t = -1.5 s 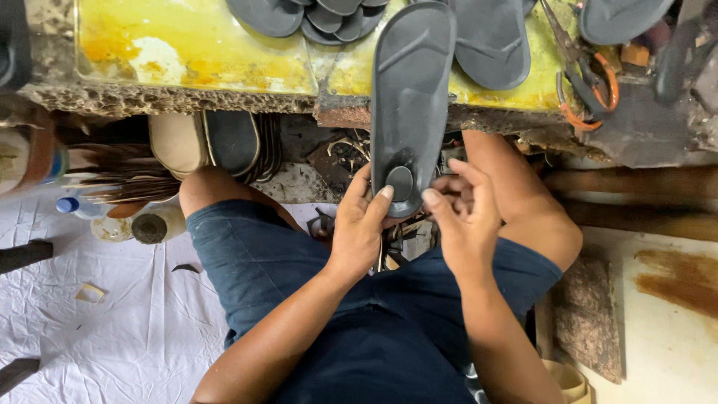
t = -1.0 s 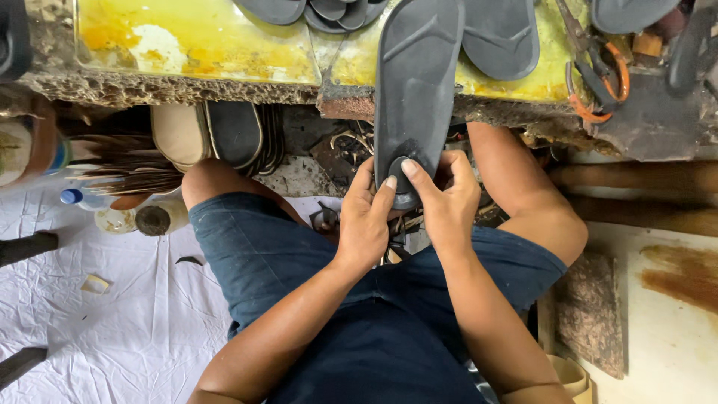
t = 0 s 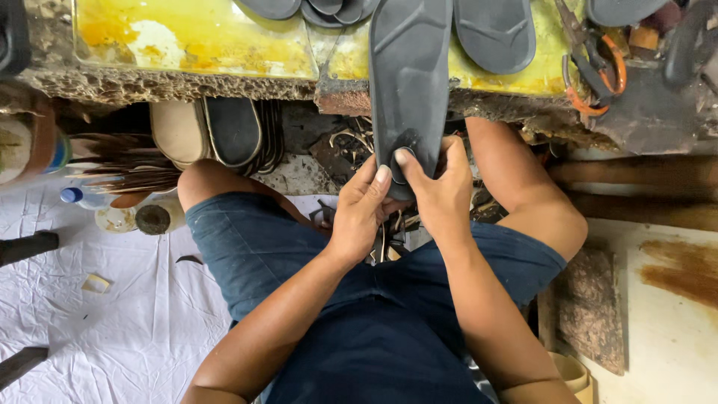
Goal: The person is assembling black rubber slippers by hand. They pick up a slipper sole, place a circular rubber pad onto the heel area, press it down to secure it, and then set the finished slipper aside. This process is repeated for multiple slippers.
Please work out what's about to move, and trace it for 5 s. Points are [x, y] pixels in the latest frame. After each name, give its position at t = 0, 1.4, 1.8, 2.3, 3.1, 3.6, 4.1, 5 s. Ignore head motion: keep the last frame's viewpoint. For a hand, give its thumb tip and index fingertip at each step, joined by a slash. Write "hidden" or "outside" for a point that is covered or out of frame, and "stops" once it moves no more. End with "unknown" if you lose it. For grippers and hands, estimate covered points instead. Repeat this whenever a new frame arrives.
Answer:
black rubber slipper sole: [409, 90] [417, 86] outside outside stops
black rubber slipper sole: [495, 30] [495, 30] [495, 30] outside [330, 235] [315, 190] [393, 65] [407, 88]
round black rubber pad: [402, 166] [397, 162] [170, 77] [110, 39] stops
round black rubber pad: hidden hidden hidden hidden hidden outside [474, 168] [386, 161]
left hand: [382, 172]/[391, 147] [387, 170]/[384, 142] [126, 76]/[93, 25] [149, 98]/[145, 64] [261, 168]/[319, 147] [204, 152]/[282, 109] [342, 166]/[348, 137] [376, 189]/[386, 160]
right hand: [398, 154]/[426, 154] [404, 154]/[411, 143] [436, 182]/[430, 161] [467, 59]/outside outside outside [479, 176]/[494, 163] [390, 147]/[384, 141]

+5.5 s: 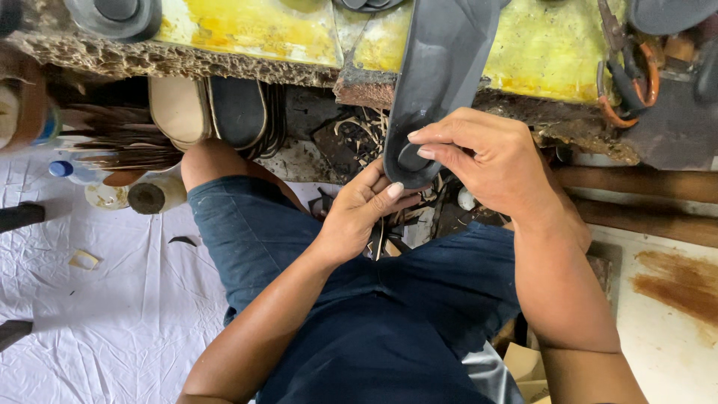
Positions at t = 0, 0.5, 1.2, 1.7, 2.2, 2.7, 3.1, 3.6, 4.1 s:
black rubber slipper sole: [440, 79] [438, 80] [442, 71] [440, 68] [443, 67] [444, 66] [445, 59] [477, 50] outside
round black rubber pad: [415, 156] [415, 157] [419, 153] [419, 153] [423, 145] [419, 150] [416, 142] [423, 157] outside
left hand: [397, 185]/[408, 154] [399, 182]/[410, 156] [405, 176]/[411, 148] [407, 169]/[412, 146] [410, 168]/[414, 131] [406, 170]/[410, 134] [403, 169]/[402, 126] [401, 174]/[401, 147] outside
right hand: [419, 142]/[411, 137] [420, 141]/[413, 140] [462, 156]/[478, 139] [427, 141]/[442, 139] [408, 158]/[446, 130] [428, 156]/[442, 115] [407, 135]/[431, 119] [432, 148]/[440, 132] [412, 187]/[401, 168]

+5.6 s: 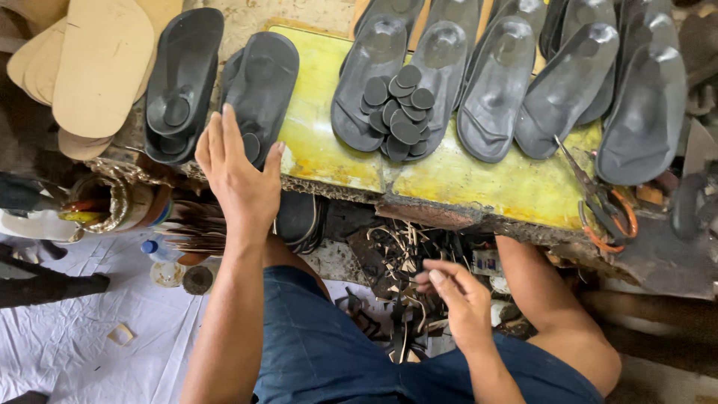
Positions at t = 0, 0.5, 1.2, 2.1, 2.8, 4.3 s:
black rubber slipper sole: [260, 99] [265, 150] stops
black rubber slipper sole: [367, 81] [367, 81] [378, 84] [389, 140] [380, 259] [434, 213]
pile of round black rubber pads: [398, 111] [403, 112] [426, 153] hidden [410, 151] [410, 151]
left hand: [278, 145]/[225, 109] [354, 101]/[340, 66] [368, 86]/[348, 52] [357, 174]/[350, 144] [318, 226]/[382, 213] [397, 244]/[414, 222]
right hand: [435, 276]/[424, 265] [398, 111]/[415, 83] [411, 156]/[419, 130] [410, 172]/[422, 149] [404, 218]/[396, 214] [444, 262]/[438, 260]

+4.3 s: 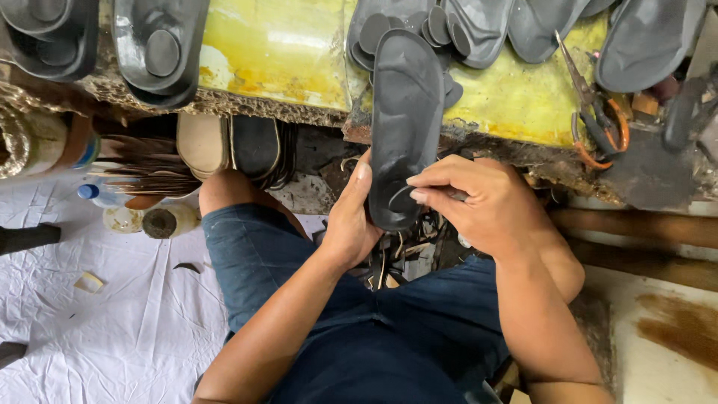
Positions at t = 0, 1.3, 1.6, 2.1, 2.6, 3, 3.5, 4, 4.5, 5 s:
black rubber slipper sole: [405, 129] [411, 129] [414, 129] [418, 121] [410, 117] [419, 117] [420, 120] [412, 101] [409, 98] [317, 84]
round black rubber pad: [404, 199] [398, 200] [402, 198] [402, 194] [396, 190] [401, 194] [397, 195] [397, 181] [390, 186] [299, 181]
left hand: [362, 167]/[383, 141] [364, 175]/[385, 146] [366, 168]/[388, 139] [369, 169]/[388, 138] [366, 166]/[382, 131] [370, 163]/[388, 128] [367, 165]/[383, 132] [359, 153]/[377, 114] [363, 164]/[378, 120] [274, 150]/[264, 101]
right hand: [415, 185]/[408, 182] [425, 187]/[425, 174] [405, 195]/[407, 170] [449, 193]/[466, 155] [382, 185]/[432, 122] [414, 169]/[432, 131] [389, 205]/[427, 132] [449, 175]/[426, 140] [392, 167]/[407, 152] [419, 197]/[419, 143]

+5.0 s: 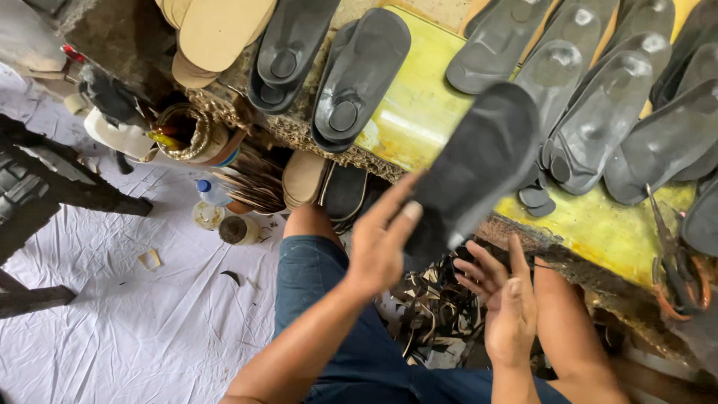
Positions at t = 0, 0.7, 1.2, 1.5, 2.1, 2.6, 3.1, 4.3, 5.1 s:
black rubber slipper sole: [471, 174] [295, 27] [298, 33] stops
black rubber slipper sole: [497, 42] [497, 42] [497, 42] [521, 41] [477, 247] [515, 193] [536, 163] [580, 201] [570, 201]
round black rubber pad: [424, 236] [270, 59] stops
round black rubber pad: hidden [528, 172] [528, 172] [528, 172] [528, 172] [528, 175] [586, 193] [498, 255] [494, 254]
left hand: [416, 207]/[420, 172] [301, 70]/[280, 10] [498, 85]/[469, 42] [479, 44]/[469, 41] [413, 164]/[417, 154] [429, 194]/[458, 179] [445, 157]/[495, 162] [494, 178]/[538, 192] [482, 178]/[524, 188]
right hand: [515, 282]/[515, 238] [573, 234]/[581, 219] [590, 209]/[593, 197] [593, 212]/[596, 200] [464, 289]/[460, 269] [532, 181]/[545, 159] [600, 202]/[611, 195] [518, 245]/[518, 243] [511, 242]/[506, 242]

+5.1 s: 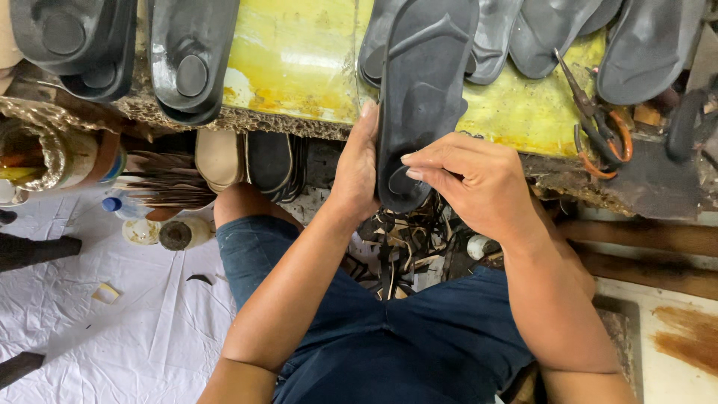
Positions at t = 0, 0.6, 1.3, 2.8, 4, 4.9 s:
black rubber slipper sole: [424, 99] [422, 97] [417, 89] [401, 96] outside outside
round black rubber pad: [405, 180] [404, 180] [404, 171] [404, 175] hidden [23, 3]
left hand: [369, 98]/[418, 94] [365, 100]/[408, 88] [372, 92]/[418, 76] [368, 101]/[426, 102] outside outside
right hand: [409, 163]/[403, 165] [411, 158]/[404, 161] [434, 176]/[464, 136] [418, 158]/[418, 160] [463, 209]/[453, 186] [497, 116]/[497, 103]

